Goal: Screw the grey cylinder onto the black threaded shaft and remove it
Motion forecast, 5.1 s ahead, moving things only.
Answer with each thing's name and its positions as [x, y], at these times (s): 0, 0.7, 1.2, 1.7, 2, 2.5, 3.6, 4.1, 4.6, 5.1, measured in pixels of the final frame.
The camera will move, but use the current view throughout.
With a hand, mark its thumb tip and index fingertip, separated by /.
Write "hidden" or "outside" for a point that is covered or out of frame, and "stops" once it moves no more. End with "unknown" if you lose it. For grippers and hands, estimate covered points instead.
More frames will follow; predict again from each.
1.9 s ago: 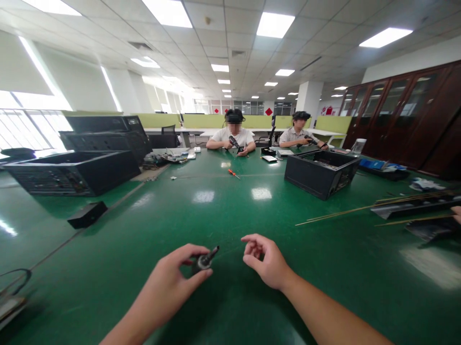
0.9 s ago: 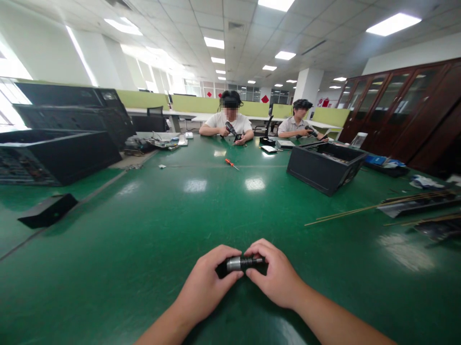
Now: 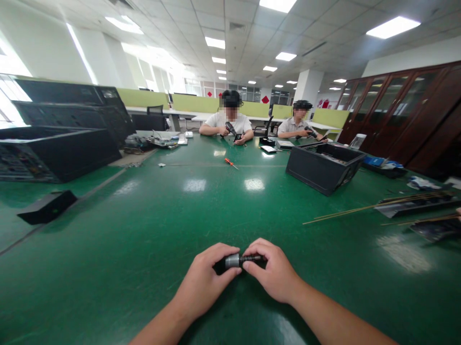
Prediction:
grey cylinder on black shaft: [236, 261] [236, 260] [236, 260] [235, 259] [234, 258] [234, 257] [232, 254] stops
left hand: [238, 267]/[241, 255] [237, 268]/[242, 256] [236, 267]/[241, 254] [234, 266]/[239, 253] [234, 265]/[239, 252] [233, 264]/[238, 251] [233, 261]/[236, 248] stops
right hand: [246, 264]/[243, 261] [246, 263]/[244, 261] [247, 262]/[246, 261] [247, 260]/[245, 260] [247, 259]/[246, 261] [247, 257]/[247, 261] [249, 257]/[247, 255] stops

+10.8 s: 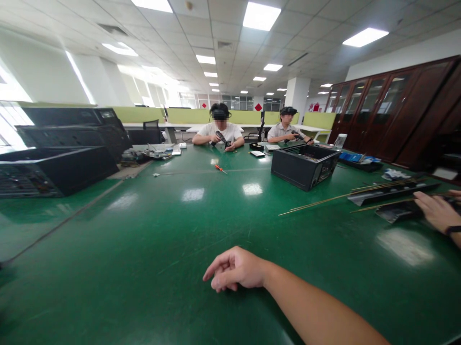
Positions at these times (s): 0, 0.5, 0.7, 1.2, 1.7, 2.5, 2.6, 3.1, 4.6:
right hand: [209, 290]/[204, 283] [209, 290]/[204, 283] [209, 290]/[204, 283] [226, 262]/[221, 232] [226, 257]/[219, 236] [220, 260]/[217, 253] stops

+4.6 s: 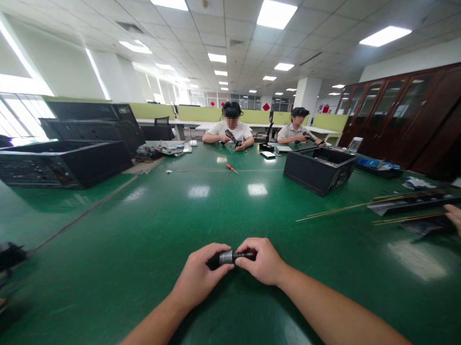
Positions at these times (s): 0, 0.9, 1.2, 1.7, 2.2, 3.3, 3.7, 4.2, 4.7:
grey cylinder on black shaft: [229, 257] [229, 256] [228, 255] [228, 254] [227, 254] [225, 251] [225, 251] [222, 250] [220, 249]
left hand: [230, 264]/[231, 253] [229, 263]/[230, 251] [229, 262]/[229, 250] [229, 261]/[229, 249] [228, 260]/[229, 248] [226, 258]/[227, 246] [226, 257]/[226, 245] [224, 256]/[224, 244] [221, 255]/[222, 243]
right hand: [237, 261]/[235, 258] [237, 260]/[236, 257] [237, 258]/[237, 256] [238, 257]/[237, 256] [239, 255]/[238, 254] [240, 252]/[239, 251] [241, 251]/[240, 250] stops

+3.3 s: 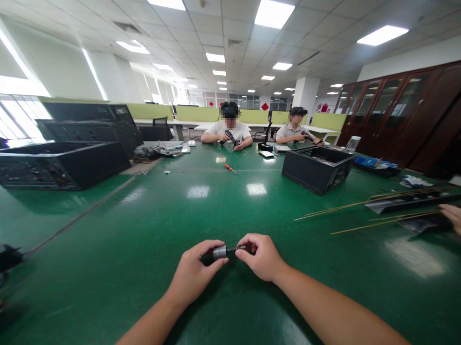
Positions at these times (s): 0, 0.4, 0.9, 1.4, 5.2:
left hand: [224, 258]/[225, 246] [224, 257]/[224, 245] [222, 256]/[222, 243] [219, 255]/[220, 243] [201, 274]/[195, 254]
right hand: [238, 252]/[237, 251] [239, 250]/[238, 250] [240, 249]/[239, 249] [240, 249]/[240, 249] [239, 251]/[235, 230]

